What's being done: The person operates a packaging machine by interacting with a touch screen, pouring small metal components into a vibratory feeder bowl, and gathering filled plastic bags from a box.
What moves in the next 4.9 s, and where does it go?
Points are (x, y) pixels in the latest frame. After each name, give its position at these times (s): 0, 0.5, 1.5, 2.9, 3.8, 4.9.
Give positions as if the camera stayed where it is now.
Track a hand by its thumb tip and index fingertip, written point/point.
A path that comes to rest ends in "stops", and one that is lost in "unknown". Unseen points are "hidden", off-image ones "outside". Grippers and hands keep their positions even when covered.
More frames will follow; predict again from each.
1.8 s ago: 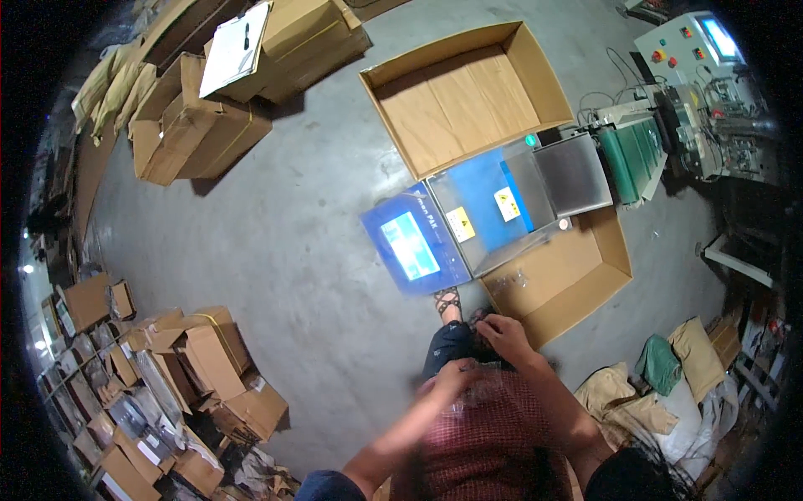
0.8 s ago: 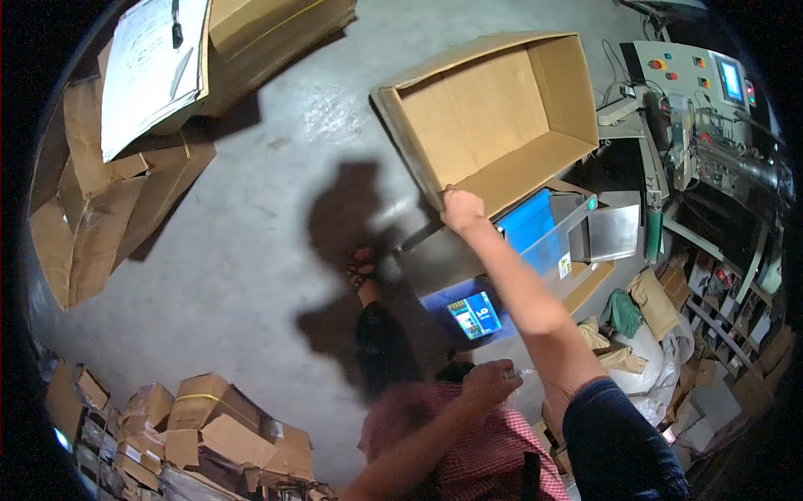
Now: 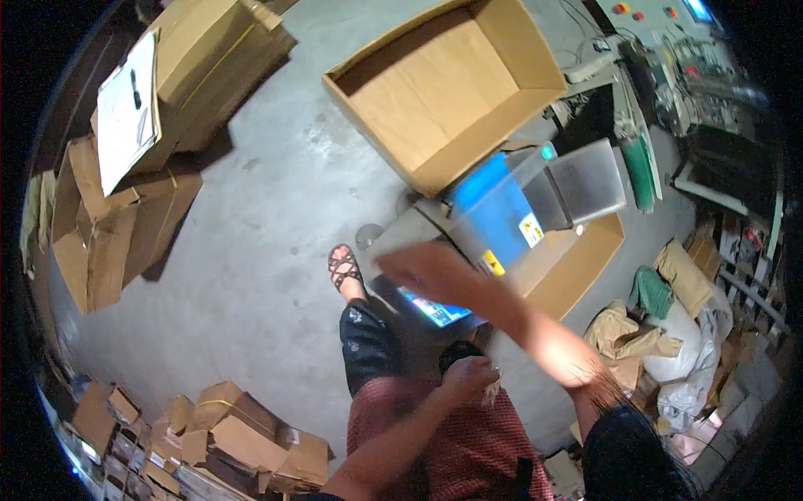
bunch of clear plastic bags: (489, 388) (469, 393) (480, 376) (478, 368) (476, 367) (482, 373)
left hand: (496, 378)/(488, 374) (472, 383)/(463, 377) (479, 370)/(477, 370) (477, 358)/(478, 359) (482, 353)/(481, 354) (487, 354)/(489, 364)
right hand: (394, 272)/(387, 264) (529, 328)/(521, 333) (513, 307)/(506, 303) (480, 341)/(468, 341) (479, 343)/(481, 339) (641, 405)/(637, 411)

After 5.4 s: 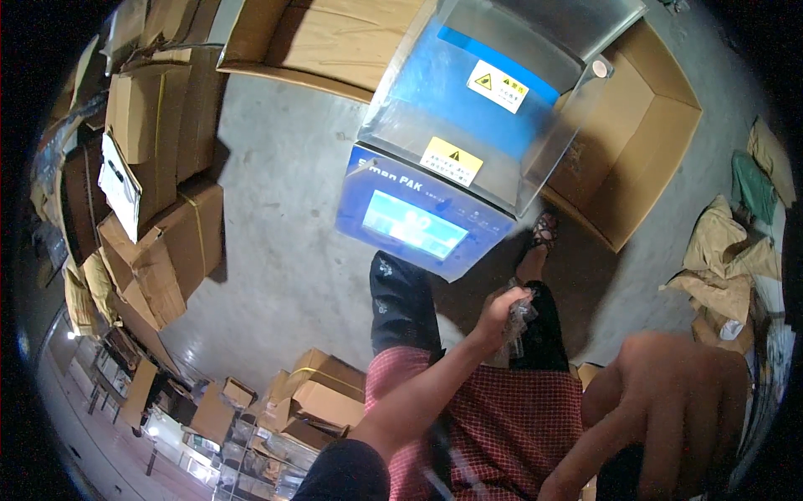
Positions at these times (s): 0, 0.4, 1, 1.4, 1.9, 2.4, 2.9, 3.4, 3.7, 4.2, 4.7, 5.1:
bunch of clear plastic bags: (517, 319) (519, 323) (517, 323) (515, 320) (487, 320) (389, 356) (396, 341) (390, 344) (392, 345) (390, 345) (388, 347) (374, 345)
small clear bag of metal parts: hidden hidden hidden hidden (455, 343) (576, 249) hidden hidden hidden hidden hidden hidden
left hand: (523, 290)/(526, 299) (522, 292)/(524, 300) (519, 291)/(524, 294) (519, 287)/(524, 293) (500, 301)/(504, 296) (387, 325)/(393, 326) (393, 314)/(395, 322) (389, 317)/(387, 323) (390, 319)/(389, 326) (387, 319)/(387, 325) (382, 322)/(383, 327) (367, 320)/(372, 319)
right hand: (652, 495)/(676, 484) (668, 494)/(670, 497) outside (667, 413)/(657, 410) (490, 311)/(490, 289) (529, 195)/(526, 173) (476, 273)/(470, 256) (488, 269)/(480, 263) (475, 279)/(465, 277) (473, 277)/(467, 278) (456, 277)/(460, 252) (419, 285)/(427, 242)

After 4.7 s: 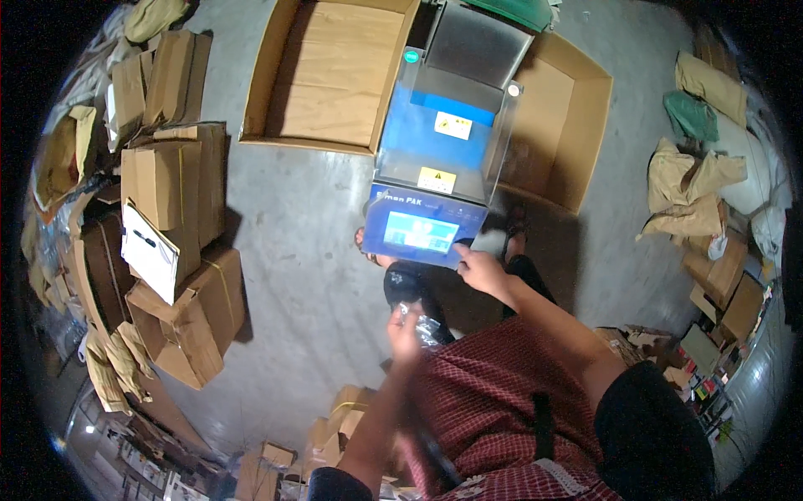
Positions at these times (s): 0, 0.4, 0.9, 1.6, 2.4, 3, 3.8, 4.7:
bunch of clear plastic bags: (424, 326) (414, 326) (392, 325) (398, 351) (388, 349) stops
left hand: (415, 308)/(417, 311) (404, 309)/(407, 308) (392, 307)/(395, 302) (394, 338)/(398, 337) (390, 330)/(390, 337) stops
right hand: (459, 265)/(457, 246) (434, 277)/(431, 244) (430, 280)/(432, 250) (418, 272)/(423, 242) (431, 275)/(448, 247) (429, 273)/(449, 245) (422, 269)/(436, 240) (426, 272)/(436, 240)

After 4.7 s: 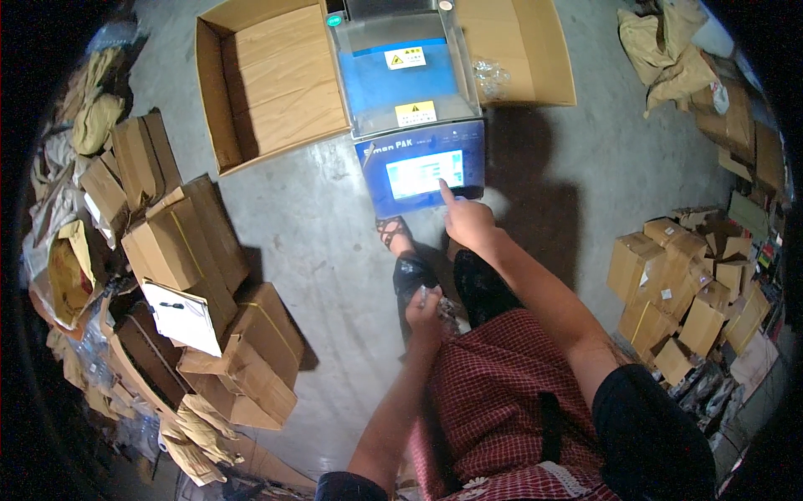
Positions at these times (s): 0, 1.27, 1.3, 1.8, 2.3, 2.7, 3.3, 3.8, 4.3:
right hand: (451, 216)/(446, 180) (439, 219)/(430, 185) (439, 218)/(429, 183) (436, 220)/(428, 186) (443, 227)/(435, 194) (436, 214)/(430, 180) (448, 228)/(441, 196) stops

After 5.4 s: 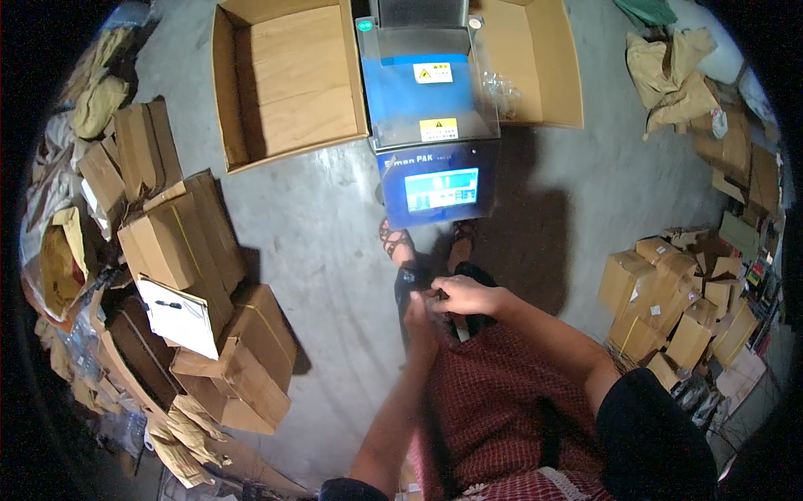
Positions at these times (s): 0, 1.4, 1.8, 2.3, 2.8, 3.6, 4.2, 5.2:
bunch of clear plastic bags: (442, 313) (598, 174) (568, 178) (577, 146) (564, 143) (565, 148) (577, 143) (559, 144)
small clear bag of metal parts: hidden hidden hidden (508, 19) (521, 70) (524, 54) (565, 114) (529, 114)
left hand: (418, 293)/(433, 294) (590, 150)/(574, 129) (543, 151)/(527, 139) (550, 129)/(550, 126) (542, 135)/(536, 127) (549, 139)/(542, 130) (557, 122)/(557, 118) (539, 119)/(532, 122)
right hand: (432, 308)/(433, 296) (583, 141)/(570, 141) (550, 119)/(540, 119) (540, 10)/(524, 6) (547, 62)/(528, 56) (536, 35)/(519, 34) (582, 115)/(563, 109) (538, 106)/(532, 105)

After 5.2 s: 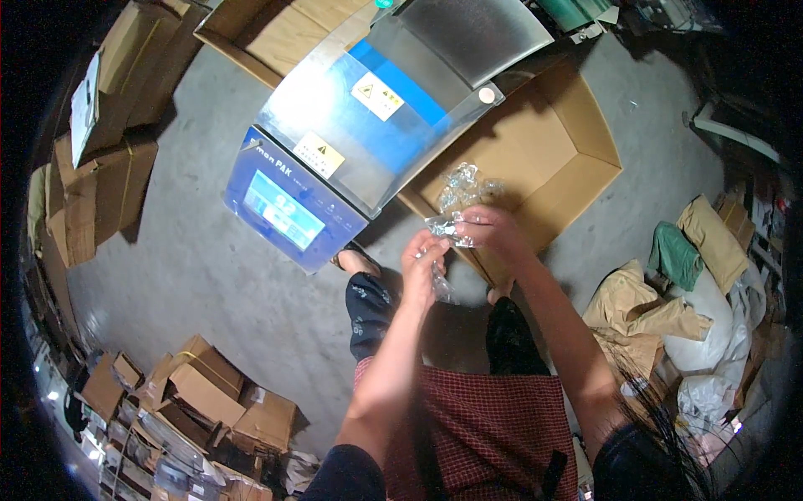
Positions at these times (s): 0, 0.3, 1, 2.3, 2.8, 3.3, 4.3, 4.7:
bunch of clear plastic bags: (439, 282) (441, 282) (445, 253) (443, 270) (445, 267) (444, 267) (457, 257) (454, 263)
small clear bag of metal parts: (449, 229) (453, 222) (412, 94) hidden hidden hidden hidden hidden
small clear bag of metal parts: hidden hidden hidden (463, 214) (462, 210) (464, 198) (455, 162) (441, 202)
left hand: (447, 243)/(439, 238) (438, 237)/(437, 230) (433, 247)/(429, 227) (431, 234)/(441, 238) (427, 232)/(444, 242) (423, 232)/(439, 242) (442, 246)/(442, 233) (446, 255)/(447, 238)
right hand: (461, 231)/(459, 224) (468, 220)/(464, 216) (453, 213)/(448, 194) (465, 212)/(465, 206) (469, 206)/(465, 203) (468, 185)/(460, 182) (463, 164)/(452, 144) (456, 194)/(438, 181)

